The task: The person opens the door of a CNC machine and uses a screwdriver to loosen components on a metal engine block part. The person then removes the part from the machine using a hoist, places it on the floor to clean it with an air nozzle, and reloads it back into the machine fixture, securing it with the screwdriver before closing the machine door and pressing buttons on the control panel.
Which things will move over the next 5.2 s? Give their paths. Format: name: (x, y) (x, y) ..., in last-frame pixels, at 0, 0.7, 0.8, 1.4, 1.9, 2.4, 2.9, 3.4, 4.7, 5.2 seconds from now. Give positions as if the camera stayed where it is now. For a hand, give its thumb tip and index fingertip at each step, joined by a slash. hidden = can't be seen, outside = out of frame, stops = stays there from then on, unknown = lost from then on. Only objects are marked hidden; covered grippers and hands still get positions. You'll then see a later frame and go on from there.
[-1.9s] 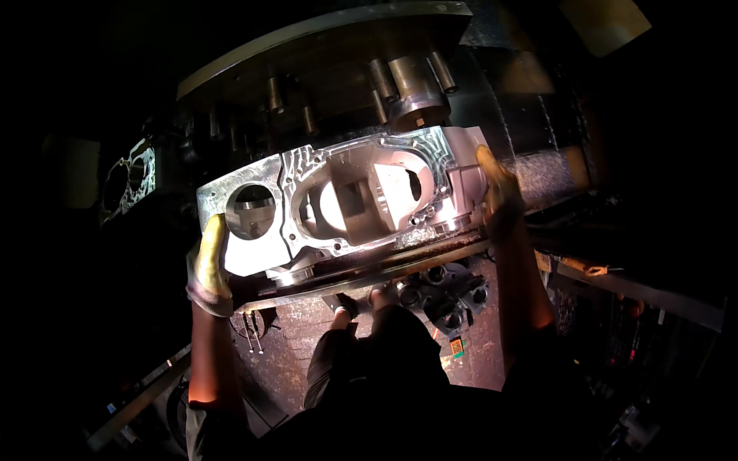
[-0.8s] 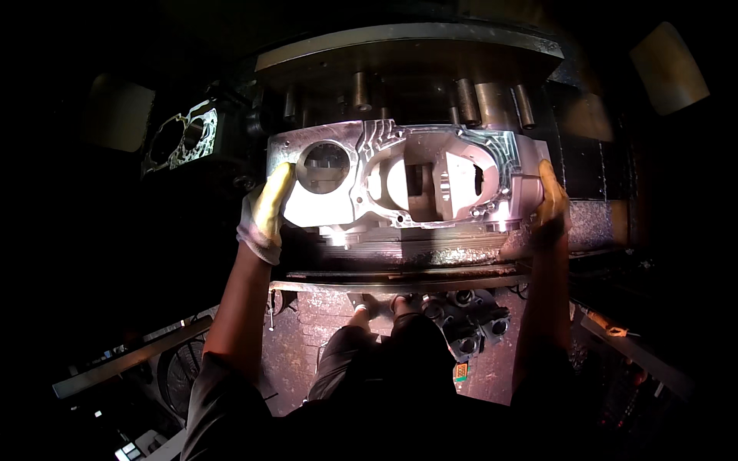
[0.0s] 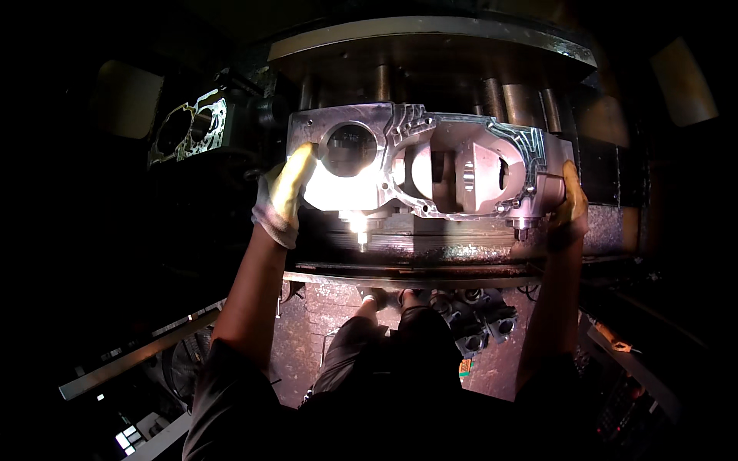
aluminum engine block casting: (429, 166) (428, 167) (428, 167) (409, 179) (403, 198) (398, 201) (424, 150) (430, 141) stops
small slotted steel clamp plate: hidden hidden hidden hidden hidden hidden hidden (286, 207) hidden (518, 212)
left hand: (303, 149)/(312, 148) (304, 174)/(311, 157) (303, 175)/(311, 160) (295, 189)/(272, 169) (291, 203)/(285, 193) (291, 198)/(306, 198) (297, 149)/(316, 156) (278, 204)/(277, 213) (383, 318)/(379, 317) (521, 248)/(542, 229)
right hand: (565, 185)/(560, 159) (559, 188)/(567, 168) (556, 194)/(568, 168) (566, 196)/(565, 178) (578, 224)/(590, 194) (586, 214)/(601, 191) (592, 157)/(573, 156) (524, 323)/(516, 331) (376, 319)/(403, 263) (521, 221)/(571, 217)

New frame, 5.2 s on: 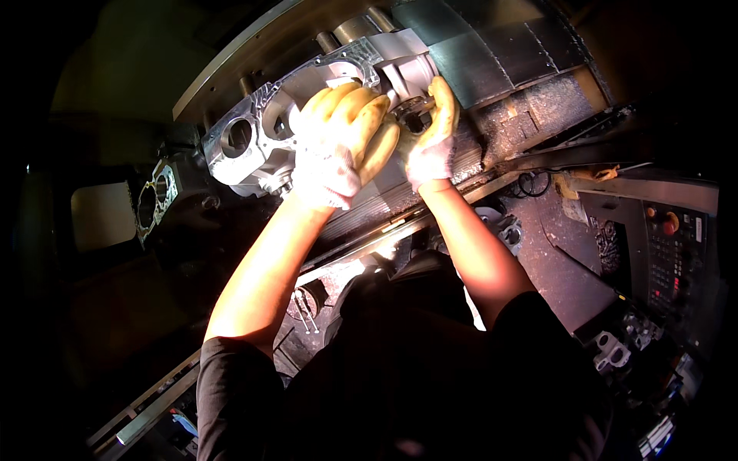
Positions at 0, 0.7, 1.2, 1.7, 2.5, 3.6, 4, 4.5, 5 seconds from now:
small slotted steel clamp plate: (413, 115) (412, 112) (417, 108) (420, 105) (415, 106) (425, 103) stops
large slotted steel clamp plate: hidden hidden hidden hidden hidden hidden hidden (272, 232) (310, 266)
left hand: (387, 130)/(385, 103) (406, 116)/(397, 109) (404, 118)/(397, 110) (405, 119)/(399, 110) (405, 123)/(395, 115) (282, 236)/(291, 241) (274, 206)/(267, 209) (254, 226)/(261, 227) (287, 256)/(296, 267)
right hand: (395, 115)/(440, 83) (400, 125)/(433, 90) (400, 134)/(399, 135) (402, 131)/(410, 126) (419, 117)/(397, 113) (454, 131)/(435, 144) (475, 278)/(480, 279) (430, 266)/(432, 259) (327, 247)/(307, 220)

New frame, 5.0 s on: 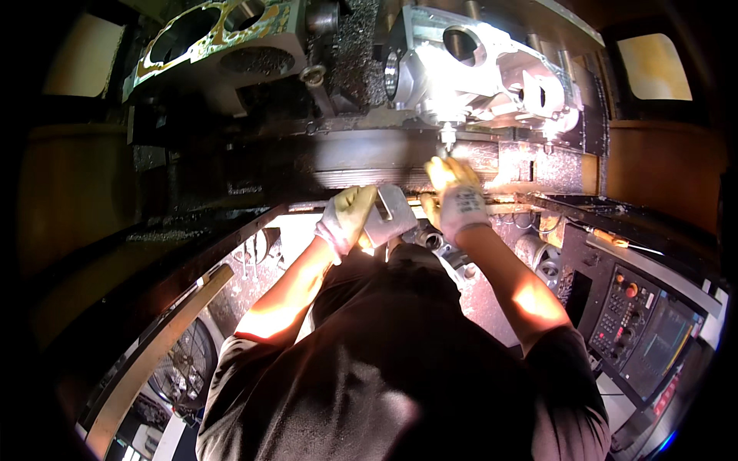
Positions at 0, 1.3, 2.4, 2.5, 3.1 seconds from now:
large slotted steel clamp plate: (390, 214) (457, 119) (461, 121) (461, 120) (453, 124)
left hand: (373, 192)/(372, 210) (453, 74)/(474, 63) (434, 132)/(439, 125) (434, 132)/(440, 125) (388, 143)/(385, 142)
right hand: (427, 202)/(422, 164) (474, 139)/(465, 125) (433, 142)/(443, 134) (433, 139)/(441, 132) (444, 151)/(428, 145)

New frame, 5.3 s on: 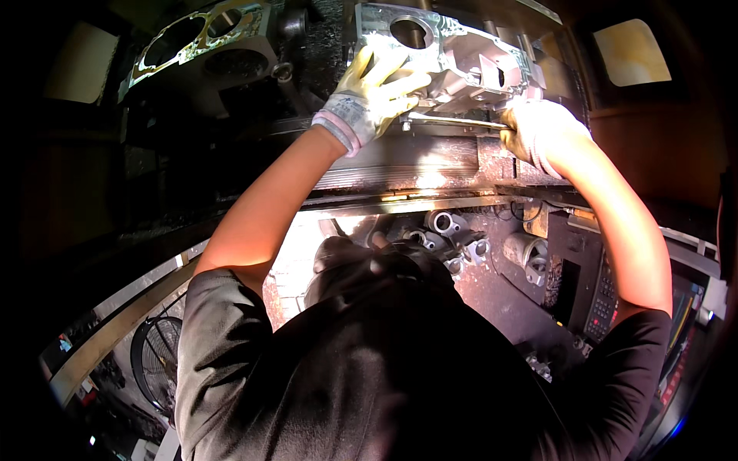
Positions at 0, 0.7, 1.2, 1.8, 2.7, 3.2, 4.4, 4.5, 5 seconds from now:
long steel wrench: (464, 122) (411, 146) (560, 171) (555, 134) (495, 167) (534, 162) (505, 186) (520, 187) (558, 139)
steel hex nut: (515, 123) (515, 123) (515, 123) (518, 124) (483, 141) (505, 130) (516, 126) stops
left hand: (398, 105)/(409, 99) (392, 104)/(409, 99) (476, 98)/(493, 86) (500, 116)/(511, 111) (506, 117)/(515, 111) (503, 115)/(512, 114) (500, 113)/(514, 114) (501, 112)/(517, 113) (443, 77)/(447, 41)
right hand: (510, 135)/(515, 130) (427, 162)/(436, 169) (576, 192)/(586, 197) (586, 148)/(594, 145) (492, 181)/(495, 188) (553, 182)/(561, 186) (508, 203)/(511, 210) (529, 206)/(534, 214) (598, 162)/(597, 158)

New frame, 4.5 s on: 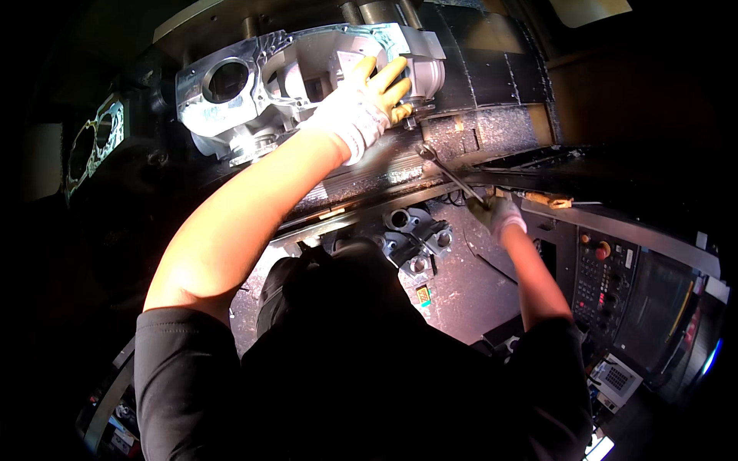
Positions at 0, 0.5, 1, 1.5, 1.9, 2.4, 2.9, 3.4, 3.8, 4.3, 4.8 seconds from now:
long steel wrench: (454, 179) (473, 120) (474, 123) (477, 129) (477, 134) (482, 155) (338, 155) (362, 159) (341, 157) (478, 124) (469, 124)
steel hex nut: (412, 120) (407, 119) (401, 115) (412, 121) (428, 136) hidden hidden hidden hidden (410, 121) (413, 122)
left hand: (383, 112)/(409, 104) (270, 115)/(259, 72) (270, 105)/(254, 69) (263, 107)/(249, 68) (267, 103)/(250, 69) (265, 102)/(251, 68) (264, 94)/(253, 67) (267, 97)/(256, 71) (264, 96)/(251, 69) (259, 96)/(251, 64) (255, 99)/(248, 70)
right hand: (468, 200)/(478, 205) (534, 139)/(534, 132) (514, 129)/(534, 128) (508, 130)/(528, 130) (498, 124)/(513, 129) (506, 160)/(523, 159) (375, 164)/(401, 159) (379, 163)/(405, 165) (375, 169)/(398, 171) (507, 141)/(528, 138) (489, 130)/(507, 126)

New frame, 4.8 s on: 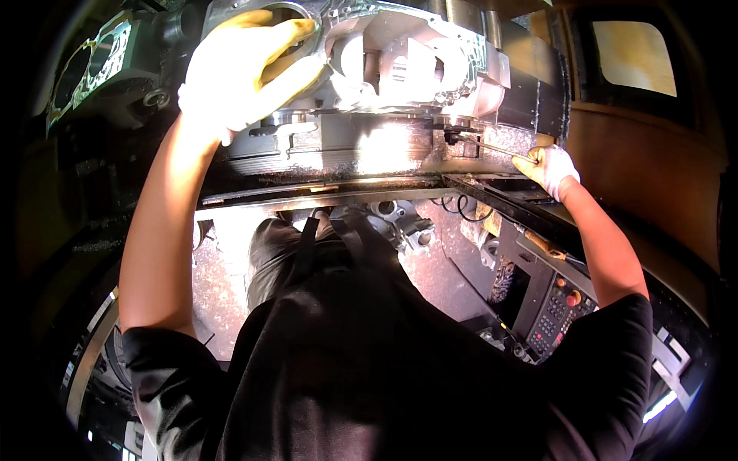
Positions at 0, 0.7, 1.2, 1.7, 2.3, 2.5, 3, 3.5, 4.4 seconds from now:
long steel wrench: (498, 150) (425, 203) (385, 231) (371, 238) (409, 255) (406, 249) (400, 238) (431, 282) (495, 257)
left hand: (308, 65)/(310, 26) (281, 150)/(272, 121) (289, 222)/(290, 208) (296, 214)/(292, 214) (320, 197)/(318, 194) (325, 192)/(324, 180) (317, 137)/(291, 79) (306, 61)/(306, 20) (207, 209)/(203, 165)
right hand: (516, 165)/(531, 165) (511, 245)/(528, 239) (397, 250)/(410, 258) (376, 250)/(393, 258) (398, 259)/(408, 270) (402, 258)/(409, 265) (403, 263)/(409, 273) (413, 296)/(404, 297) (493, 264)/(493, 256)

